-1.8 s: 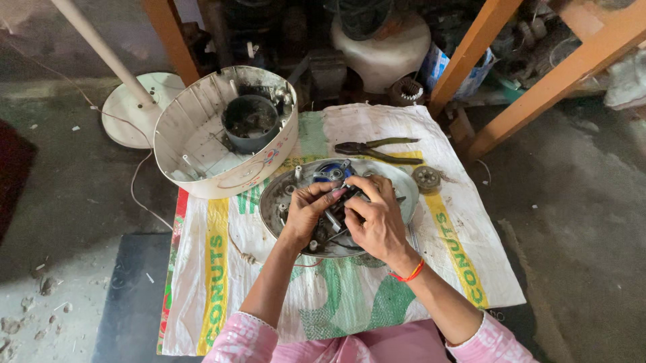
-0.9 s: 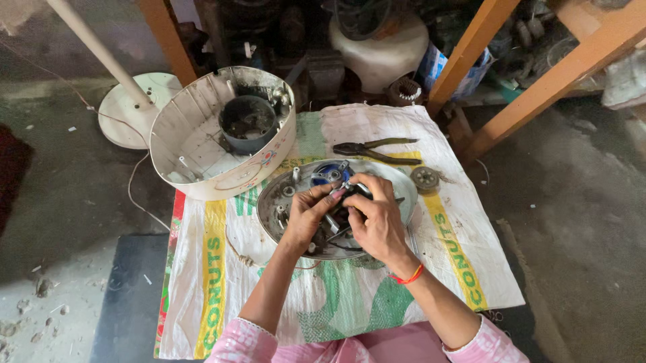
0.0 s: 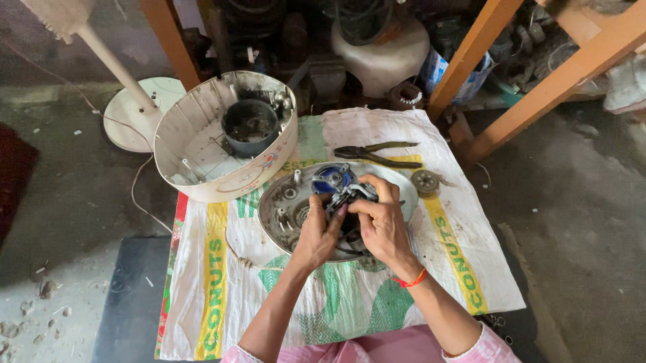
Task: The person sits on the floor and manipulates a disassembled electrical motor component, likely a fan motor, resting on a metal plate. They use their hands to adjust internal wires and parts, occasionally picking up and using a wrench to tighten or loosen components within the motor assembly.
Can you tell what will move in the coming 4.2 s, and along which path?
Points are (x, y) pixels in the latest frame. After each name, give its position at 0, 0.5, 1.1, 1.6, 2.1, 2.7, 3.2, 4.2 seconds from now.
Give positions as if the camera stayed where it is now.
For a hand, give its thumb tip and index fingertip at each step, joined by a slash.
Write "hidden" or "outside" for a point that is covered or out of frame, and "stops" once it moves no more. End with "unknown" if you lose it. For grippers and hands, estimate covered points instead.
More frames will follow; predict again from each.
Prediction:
electric motor with copper windings: (352, 214) (352, 215) (355, 216) (358, 216) (361, 221) stops
right hand: (362, 211)/(351, 210) (366, 211)/(350, 209) (364, 210)/(348, 207) (359, 205)/(371, 191) (351, 203)/(361, 182) (356, 201)/(364, 183) (358, 202)/(365, 181) (361, 200)/(368, 185)

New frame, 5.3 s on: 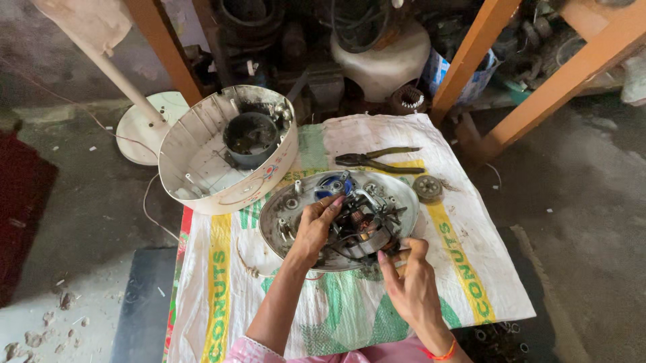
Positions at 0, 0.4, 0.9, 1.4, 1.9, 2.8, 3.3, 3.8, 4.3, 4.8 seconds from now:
electric motor with copper windings: (361, 228) (359, 227) (349, 218) (347, 216) (346, 217) (349, 218) (357, 225) (359, 227) (349, 230) (350, 228)
left hand: (339, 205)/(344, 196) (338, 204)/(342, 195) (321, 201)/(333, 197) (323, 203)/(332, 194) (321, 201)/(329, 192) (326, 203)/(330, 195) (336, 213)/(333, 201) (328, 212)/(330, 197) (313, 202)/(322, 193) (319, 203)/(318, 190)
right hand: (382, 258)/(405, 245) (349, 260)/(397, 213) (346, 251)/(374, 201) (339, 246)/(371, 201) (337, 246)/(369, 198) (340, 246)/(373, 200) (352, 265)/(380, 201) (387, 263)/(389, 248) (391, 260)/(391, 242) (387, 251)/(395, 266)

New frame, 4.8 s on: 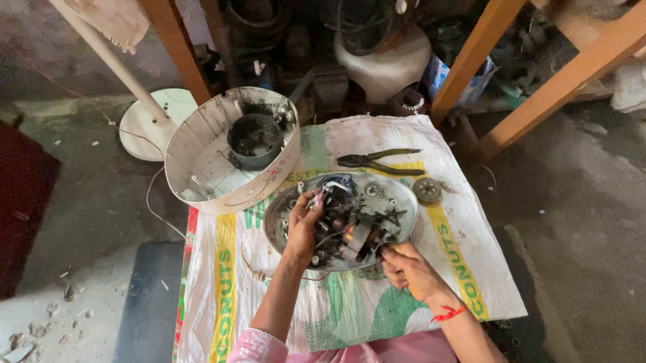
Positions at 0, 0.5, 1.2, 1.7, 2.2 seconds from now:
right hand: (386, 250)/(394, 265) (391, 241)/(395, 256) (358, 264)/(383, 212) (350, 252)/(375, 211) (352, 244)/(384, 209)

